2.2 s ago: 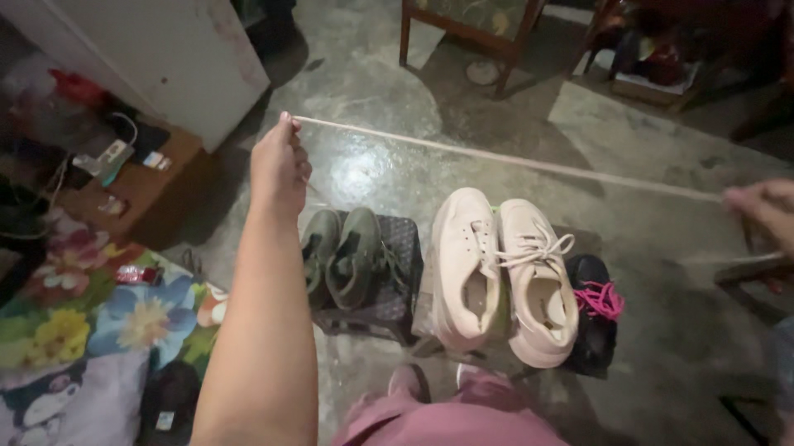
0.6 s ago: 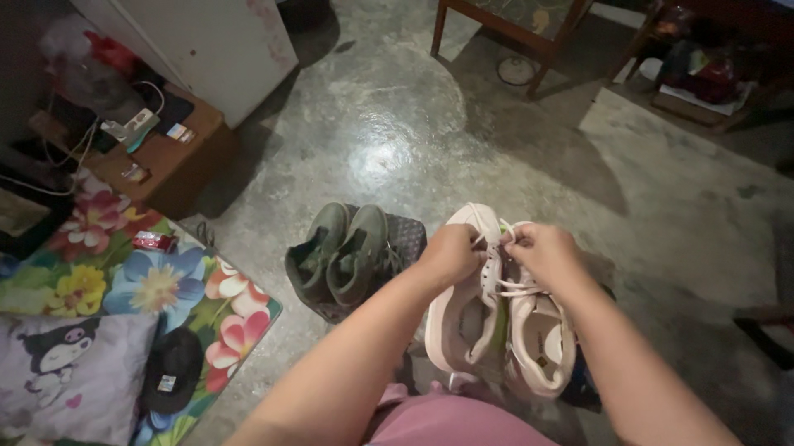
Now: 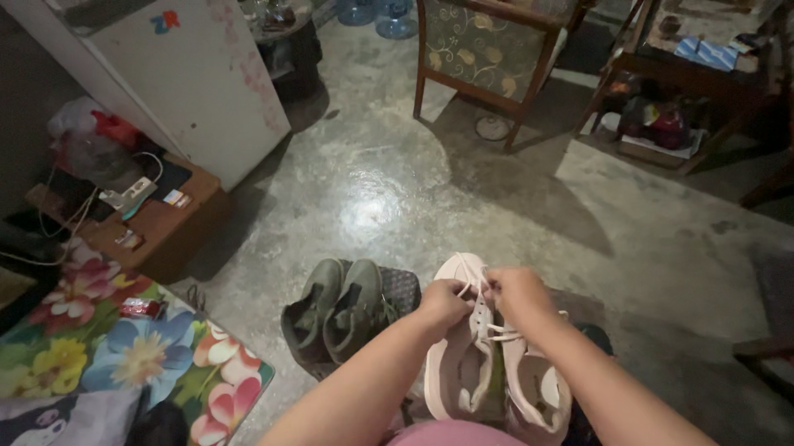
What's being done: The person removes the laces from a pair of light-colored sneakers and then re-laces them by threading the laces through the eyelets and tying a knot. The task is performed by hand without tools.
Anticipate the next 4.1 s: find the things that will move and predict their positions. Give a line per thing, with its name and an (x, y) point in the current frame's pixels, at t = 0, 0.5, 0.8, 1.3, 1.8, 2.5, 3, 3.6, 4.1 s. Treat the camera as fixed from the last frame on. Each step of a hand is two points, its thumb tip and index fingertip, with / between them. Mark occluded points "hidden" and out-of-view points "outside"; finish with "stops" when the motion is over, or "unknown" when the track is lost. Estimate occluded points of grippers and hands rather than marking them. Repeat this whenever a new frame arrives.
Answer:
pale pink shoelace: (475, 285) (480, 278) (468, 291) (433, 308) (458, 291) (495, 294) (601, 312) (509, 235) (486, 260)
left hand: (474, 305)/(478, 297) (463, 306)/(460, 299) (455, 319)/(449, 309) (400, 318)/(409, 323) (455, 305)/(455, 300) (483, 270)/(473, 238) (460, 277)/(458, 244) (450, 227)/(438, 245) (477, 259)/(472, 247)
right hand: (491, 295)/(487, 286) (479, 279)/(477, 276) (466, 305)/(478, 269) (466, 312)/(478, 263) (469, 301)/(467, 297) (517, 294)/(495, 303) (717, 256)/(718, 214) (564, 249)/(551, 255) (495, 267)/(486, 256)

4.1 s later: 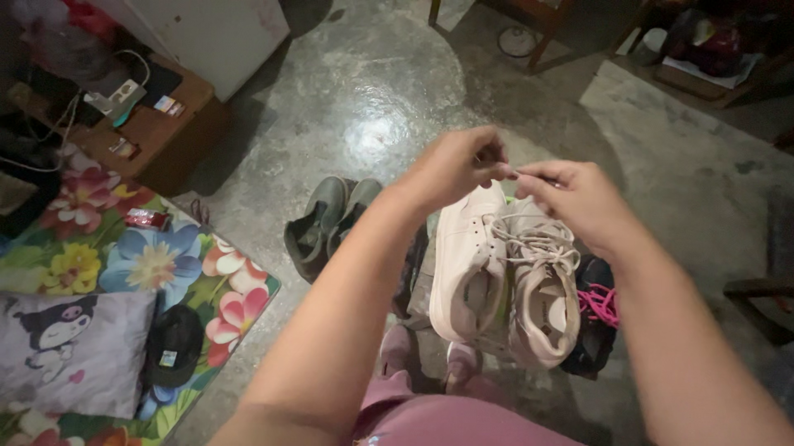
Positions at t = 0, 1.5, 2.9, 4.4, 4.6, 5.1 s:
pale pink sneaker, partly laced: (469, 260) (471, 253) (466, 254) (450, 248) (449, 243) (456, 237)
pale pink shoelace: (511, 176) (487, 209) (460, 299) (449, 243) (451, 234) (479, 218)
left hand: (502, 174)/(498, 161) (460, 261)/(453, 219) (464, 293)/(440, 252) (460, 232)/(449, 215) (453, 224)/(451, 210) (449, 292)/(445, 265)
right hand: (520, 184)/(510, 172) (483, 207)/(461, 207) (489, 361)/(494, 358) (479, 229)/(493, 196) (476, 245)/(488, 206) (480, 214)/(495, 221)

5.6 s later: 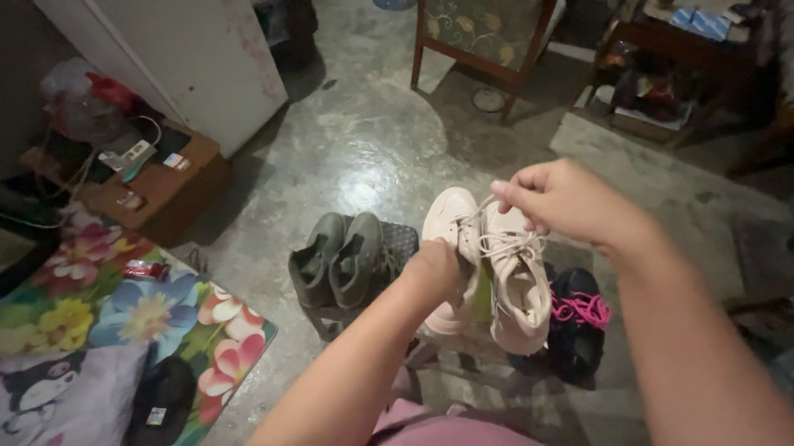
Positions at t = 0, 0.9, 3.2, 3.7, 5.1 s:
pale pink shoelace: (479, 211) (550, 96) (501, 136) (479, 204) (459, 245)
left hand: (455, 307)/(444, 282) outside unknown
right hand: (499, 191)/(507, 217) outside (478, 178)/(478, 176) (486, 207)/(484, 203) (476, 239)/(469, 228)

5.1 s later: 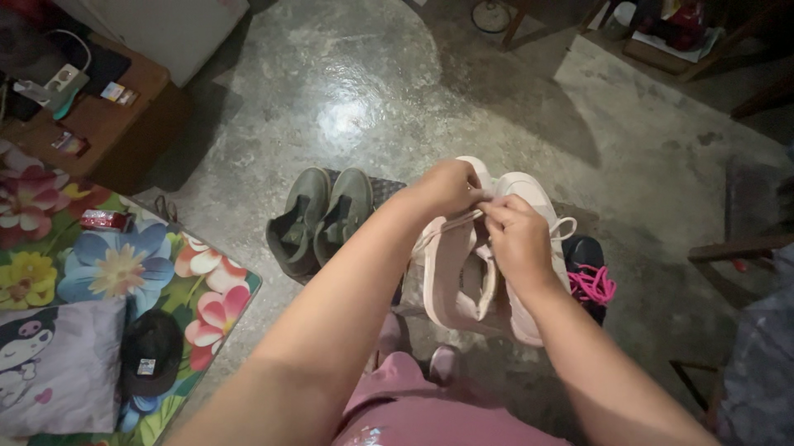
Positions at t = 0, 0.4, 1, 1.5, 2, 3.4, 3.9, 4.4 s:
pale pink sneaker, partly laced: (460, 248) (462, 243) (460, 241) (458, 243) (459, 243) (473, 264) (469, 255) (459, 247)
pale pink shoelace: (464, 218) (468, 216) (482, 217) (486, 241) (472, 258) (494, 306) (484, 241) (499, 224)
left hand: (490, 188)/(476, 186) (467, 161)/(469, 171) (477, 232)/(460, 206) (471, 237)/(448, 210) (468, 246)/(440, 207) (475, 269)/(467, 262) (475, 244)/(474, 229) (479, 278)/(476, 271)
right hand: (488, 218)/(480, 205) (489, 219)/(480, 206) (495, 214)/(482, 205) (501, 237)/(489, 226) (481, 259)/(471, 249) (500, 272)/(487, 271) (499, 271)/(500, 250) (500, 243)/(520, 223)

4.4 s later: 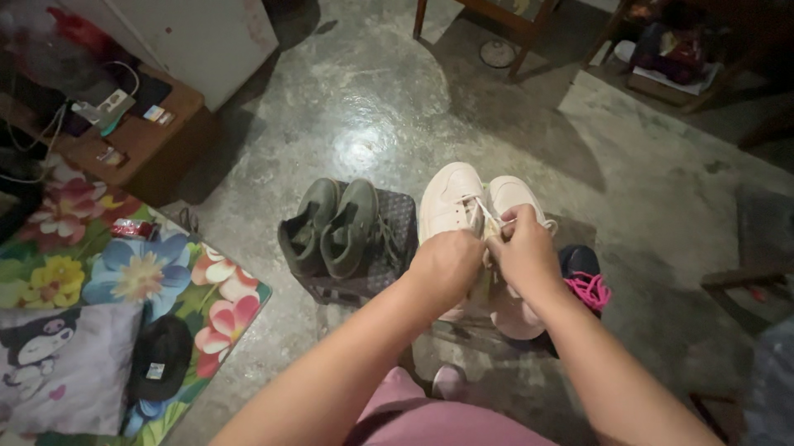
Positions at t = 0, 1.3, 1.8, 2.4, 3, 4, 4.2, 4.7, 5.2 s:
pale pink shoelace: (488, 216) (450, 242) (515, 196) (466, 213) (459, 215) (466, 221) (451, 192) (557, 84) (469, 191)
left hand: (468, 264)/(466, 258) (403, 104)/(422, 97) (515, 178)/(541, 180) (459, 235)/(446, 221) (449, 224)/(448, 208) (456, 198)/(450, 196) (430, 143)/(428, 149) (506, 194)/(459, 137) (451, 230)/(452, 210)
right hand: (489, 234)/(507, 216) (466, 297)/(468, 304) (506, 212)/(498, 199) (474, 203)/(476, 201) (470, 206)/(471, 206) (474, 216)/(466, 212) (477, 202)/(467, 196) outside (468, 237)/(479, 194)

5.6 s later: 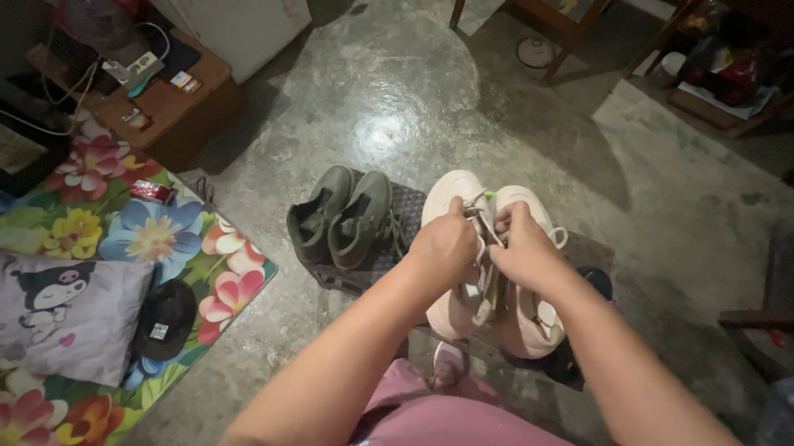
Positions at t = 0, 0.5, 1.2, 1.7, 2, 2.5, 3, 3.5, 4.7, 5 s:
pale pink sneaker, partly laced: (460, 255) (459, 259) (459, 260) (459, 260) (459, 258) (462, 262) (459, 264) (457, 261) (451, 242) (454, 248)
pale pink shoelace: (478, 213) (485, 221) (519, 175) (501, 186) (483, 213) (476, 214) (477, 214) (479, 215) (476, 206) (483, 212)
left hand: (463, 261)/(460, 247) (482, 220)/(496, 214) (423, 179)/(417, 180) (490, 197)/(505, 181) (474, 225)/(480, 221) (472, 220)/(467, 219) (476, 218)/(470, 218) (480, 220)/(473, 218) (449, 233)/(448, 208) (465, 218)/(469, 209)
right hand: (491, 247)/(502, 216) (484, 250)/(494, 214) (620, 171)/(606, 169) (523, 189)/(523, 175) (477, 239)/(497, 216) (498, 231)/(491, 229) (498, 232)/(489, 229) (495, 226)/(488, 224) (490, 221)/(498, 211) (496, 217)/(500, 212)

